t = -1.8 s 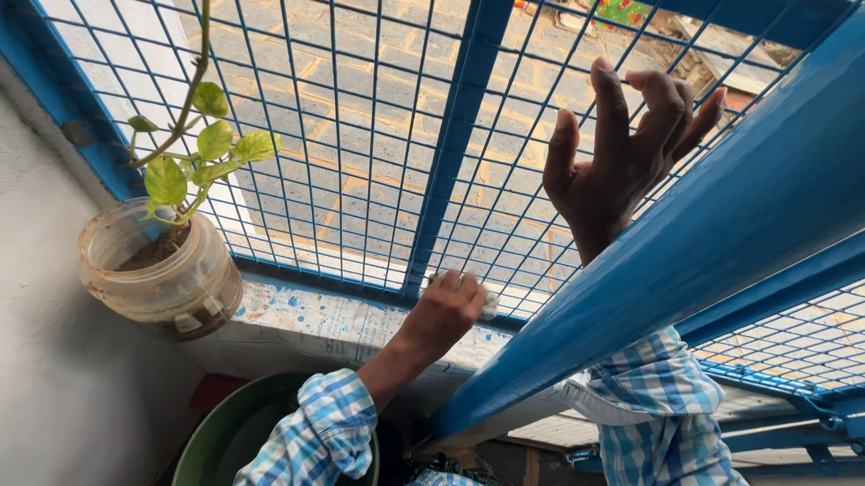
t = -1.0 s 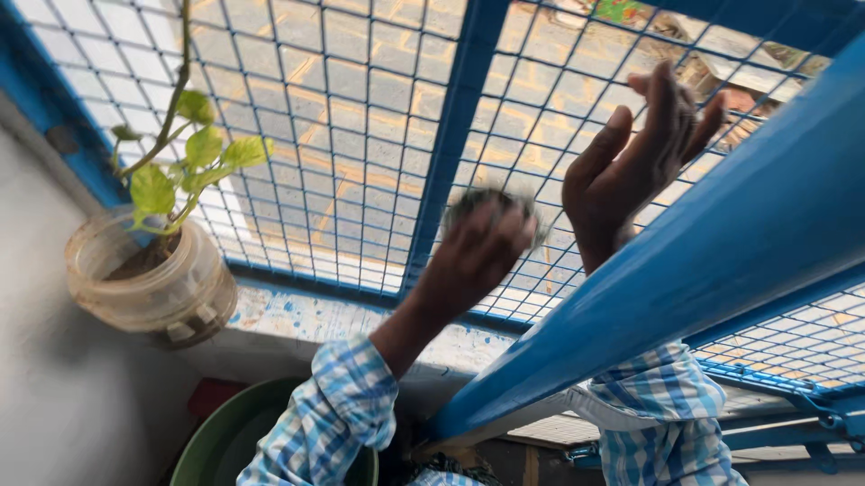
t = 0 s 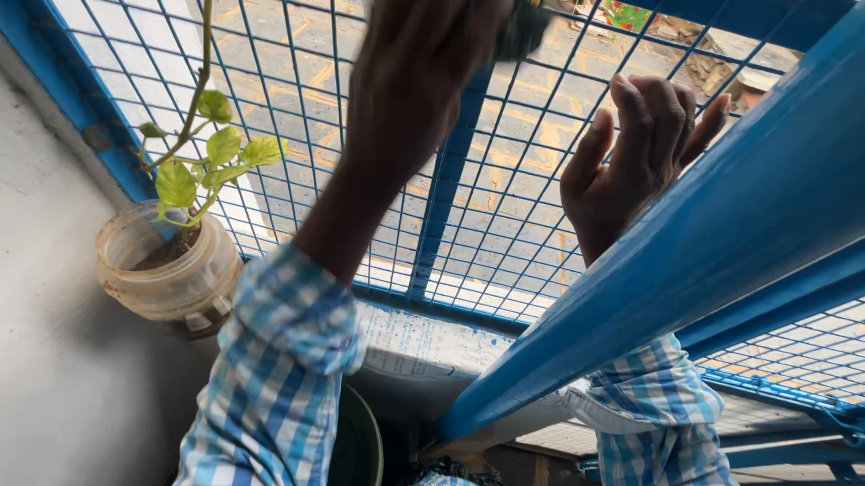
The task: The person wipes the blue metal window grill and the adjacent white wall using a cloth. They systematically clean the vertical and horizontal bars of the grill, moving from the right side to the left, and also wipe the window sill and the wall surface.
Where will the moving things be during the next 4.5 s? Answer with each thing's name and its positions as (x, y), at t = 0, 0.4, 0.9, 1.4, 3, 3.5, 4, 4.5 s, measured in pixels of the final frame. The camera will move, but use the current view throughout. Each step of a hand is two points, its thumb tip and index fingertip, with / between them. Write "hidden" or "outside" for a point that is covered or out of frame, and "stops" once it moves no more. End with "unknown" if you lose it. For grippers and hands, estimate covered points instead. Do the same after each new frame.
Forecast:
gray-green cloth: (511, 27) (409, 277) (426, 274) (467, 16) (396, 37) (346, 297) (341, 285) (306, 50)
left hand: (478, 51)/(494, 16) (418, 294)/(433, 284) (409, 280)/(426, 258) (416, 23)/outside (346, 71)/(364, 40) (346, 308)/(362, 296) (316, 293)/(336, 269) (268, 63)/(285, 26)
right hand: (605, 119)/(610, 87) (601, 122)/(606, 95) (592, 127)/(598, 93) (593, 125)/(602, 96) (596, 136)/(607, 106) (588, 133)/(600, 103) (594, 137)/(608, 108) (596, 138)/(613, 106)

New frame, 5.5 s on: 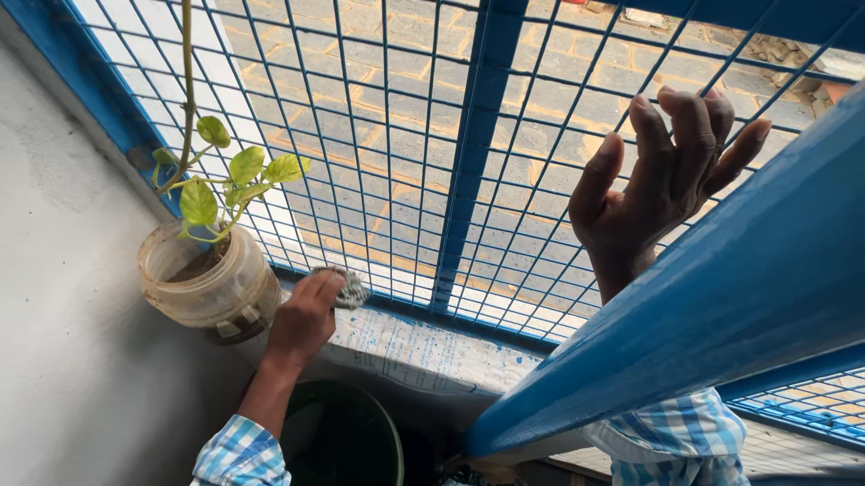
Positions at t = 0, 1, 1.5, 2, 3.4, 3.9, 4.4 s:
gray-green cloth: (345, 288) (375, 277) (387, 249) hidden hidden (426, 238) (413, 283)
left hand: (325, 298)/(337, 277) (381, 297)/(363, 267) (398, 283)/(328, 236) (409, 258)/(374, 203) (381, 163)/(363, 123) (453, 174)/(430, 117) (449, 172)/(428, 116)
right hand: (609, 140)/(626, 107) (465, 248)/(447, 227) (405, 264)/(390, 243) unknown

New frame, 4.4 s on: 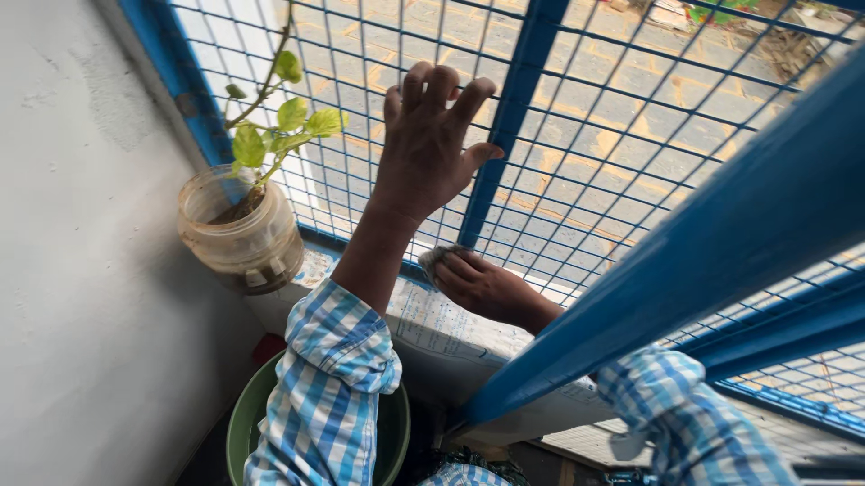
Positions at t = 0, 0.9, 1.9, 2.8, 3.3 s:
gray-green cloth: (441, 262) (501, 266) hidden (779, 201) (684, 290)
left hand: (499, 149)/(491, 89) (508, 138)/(495, 89) (588, 250)/(594, 192) (545, 266)/(528, 240) (710, 347)/(742, 337)
right hand: (455, 284)/(435, 272) (519, 294)/(506, 284) (556, 317)/(550, 311) (766, 233)/(791, 220) (678, 303)/(683, 288)

